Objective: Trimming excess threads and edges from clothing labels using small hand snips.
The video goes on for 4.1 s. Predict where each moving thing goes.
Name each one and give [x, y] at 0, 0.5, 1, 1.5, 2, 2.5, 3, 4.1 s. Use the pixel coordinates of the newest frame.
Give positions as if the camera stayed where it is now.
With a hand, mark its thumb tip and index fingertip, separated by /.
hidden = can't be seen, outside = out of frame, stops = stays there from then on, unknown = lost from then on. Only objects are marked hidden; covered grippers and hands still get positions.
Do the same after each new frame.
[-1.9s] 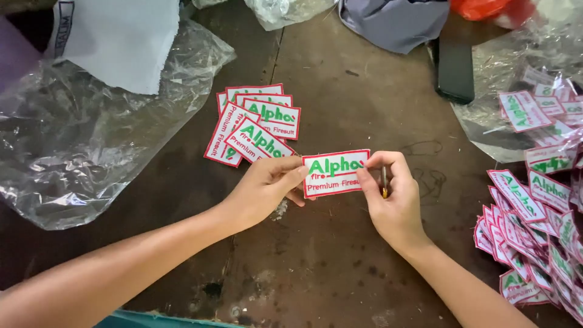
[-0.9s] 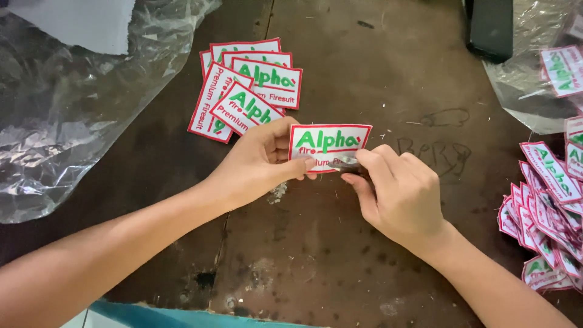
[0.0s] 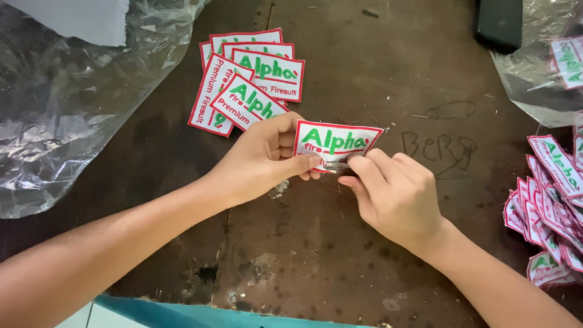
white embroidered Alpha label with red border: [335, 147] [332, 150] [335, 151] [339, 152] [339, 153] [334, 149] [337, 144] [350, 147]
small metal thread snips with yellow handle: [343, 166] [351, 161] [351, 159] [351, 156] [349, 161] [349, 164] [357, 158] [346, 158]
left hand: [318, 160]/[321, 143] [316, 158]/[324, 140] [317, 164]/[328, 142] [323, 170]/[330, 151] [320, 171]/[330, 161] [317, 167]/[328, 150] [318, 164]/[328, 141] [322, 170]/[337, 146]
right hand: [345, 179]/[353, 165] [346, 175]/[362, 155] [345, 170]/[361, 151] [344, 172]/[361, 156] [343, 174]/[359, 161] [344, 179]/[357, 165] [355, 171]/[361, 157] [342, 171]/[359, 153]

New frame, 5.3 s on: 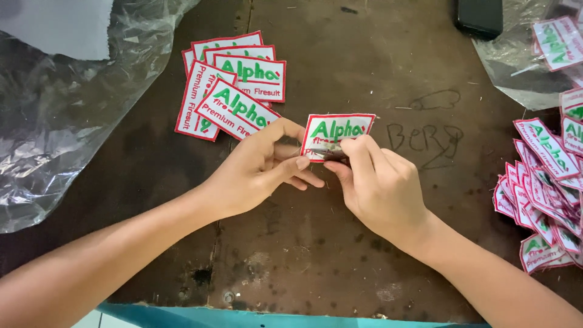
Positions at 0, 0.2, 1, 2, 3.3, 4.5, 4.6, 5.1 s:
white embroidered Alpha label with red border: [336, 138] [339, 141] [339, 138] [329, 147] [331, 145] [335, 153] [336, 151] [320, 133]
small metal thread snips with yellow handle: [334, 154] [335, 155] [335, 154] [338, 157] [325, 160] [387, 149] [388, 149] [356, 144]
left hand: [308, 158]/[316, 146] [307, 162]/[317, 150] [303, 160]/[314, 151] [304, 159]/[312, 158] [302, 162]/[312, 158] [321, 179]/[323, 165] [307, 160]/[319, 166] [296, 141]/[304, 146]
right hand: [326, 165]/[344, 150] [327, 165]/[345, 152] [327, 166]/[348, 153] [332, 174]/[342, 159] [329, 172]/[339, 160] [351, 146]/[355, 130] [354, 145]/[357, 130] [330, 160]/[365, 125]

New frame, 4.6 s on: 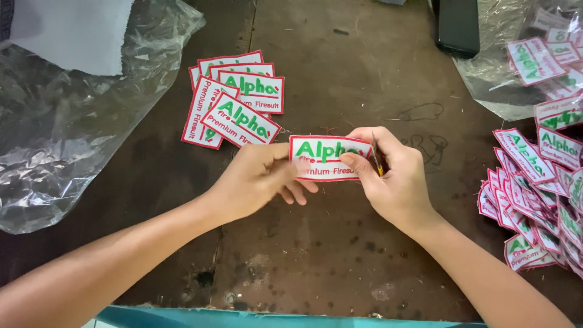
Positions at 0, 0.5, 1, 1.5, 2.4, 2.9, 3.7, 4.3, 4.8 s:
white embroidered Alpha label with red border: [330, 159] [315, 142] [313, 146] [316, 148] [314, 151] [316, 152] [314, 136] [319, 140] [314, 135]
small metal thread snips with yellow handle: [377, 157] [347, 151] [330, 163] [318, 171] [318, 172] [318, 174] [321, 169] [338, 167] [319, 172]
left hand: [304, 166]/[315, 173] [293, 150]/[301, 155] [289, 153]/[299, 162] [290, 154]/[304, 159] [291, 156]/[304, 159] [294, 161]/[308, 156] [293, 157]/[299, 149] [295, 158]/[300, 156] [292, 156]/[302, 147]
right hand: [346, 154]/[348, 140] [325, 166]/[355, 135] [322, 171]/[344, 154] [316, 180]/[333, 162] [317, 180]/[332, 166] [320, 178]/[334, 175] [322, 174]/[328, 160] [334, 178]/[346, 157] [320, 181]/[326, 167]

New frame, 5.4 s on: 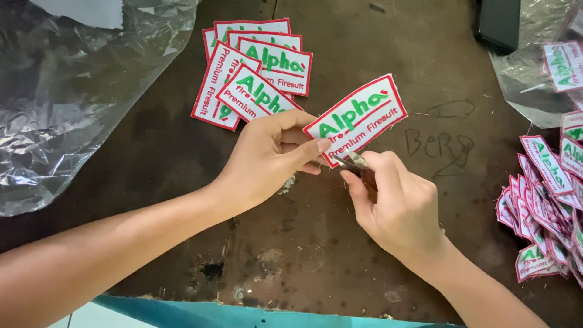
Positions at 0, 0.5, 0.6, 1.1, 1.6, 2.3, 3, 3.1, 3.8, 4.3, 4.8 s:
white embroidered Alpha label with red border: [356, 120] [352, 121] [352, 120] [353, 114] [359, 123] [361, 131] [332, 146] [329, 144] [333, 147] [328, 138] [330, 142]
small metal thread snips with yellow handle: [356, 165] [350, 168] [349, 167] [358, 160] [342, 166] [419, 161] [383, 161] [371, 157] [358, 162] [357, 161] [351, 162]
left hand: [329, 143]/[332, 138] [329, 143]/[323, 142] [328, 144]/[323, 143] [326, 142]/[316, 142] [330, 145]/[324, 148] [328, 146]/[332, 137] [336, 163]/[320, 163] [332, 159]/[325, 153] [335, 170]/[337, 145] [331, 160]/[331, 135] [332, 166]/[330, 132]
right hand: [351, 170]/[365, 161] [346, 170]/[359, 159] [347, 170]/[359, 160] [354, 170]/[364, 157] [343, 176]/[351, 168] [383, 153]/[425, 118] [352, 166]/[391, 133] [361, 170]/[382, 143] [351, 173]/[365, 155] [356, 173]/[367, 158] [357, 174]/[358, 166]

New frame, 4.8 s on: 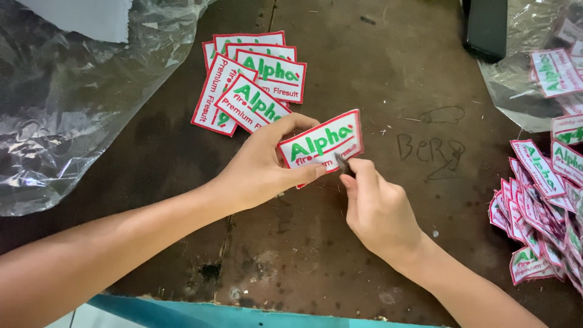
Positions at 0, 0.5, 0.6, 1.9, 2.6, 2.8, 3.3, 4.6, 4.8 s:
white embroidered Alpha label with red border: [322, 147] [323, 146] [325, 141] [342, 141] [340, 140] [338, 139] [336, 144] stops
left hand: [324, 169]/[322, 137] [324, 166]/[320, 136] [323, 160]/[323, 142] [320, 156]/[333, 148] [319, 160]/[328, 158] [321, 158]/[331, 157] [317, 160]/[326, 152] [319, 165]/[331, 155] [319, 163]/[332, 151]
right hand: [350, 178]/[351, 170] [344, 178]/[348, 174] [350, 176]/[352, 173] [335, 177]/[350, 165] [336, 182]/[350, 174] [340, 178]/[350, 176] [342, 176]/[364, 167] [345, 179]/[358, 173] [346, 180]/[360, 172]

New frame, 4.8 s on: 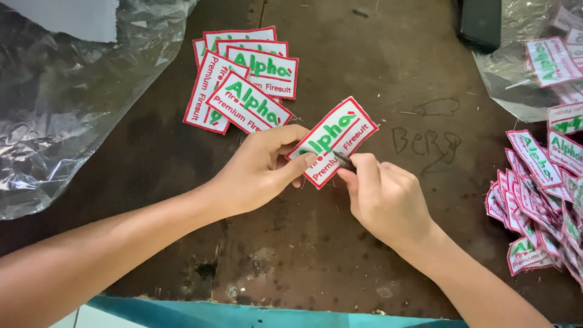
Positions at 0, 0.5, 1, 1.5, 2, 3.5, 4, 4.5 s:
white embroidered Alpha label with red border: [332, 141] [334, 151] [328, 168] [328, 171] [328, 180] [328, 170] stops
small metal thread snips with yellow handle: [346, 162] [359, 154] [366, 164] [347, 164] [336, 167] [362, 158] [345, 168] [345, 164]
left hand: [313, 157]/[326, 145] [320, 172]/[330, 153] [315, 154]/[324, 146] [316, 157]/[320, 146] [319, 165]/[325, 152] [313, 153]/[323, 141] [315, 155]/[326, 141] [319, 163]/[331, 155]
right hand: [340, 173]/[355, 166] [350, 165]/[365, 156] [346, 156]/[355, 165] [336, 172]/[350, 169] [332, 174]/[343, 176] [346, 163]/[363, 145] [337, 175]/[348, 159] [334, 173]/[345, 158]

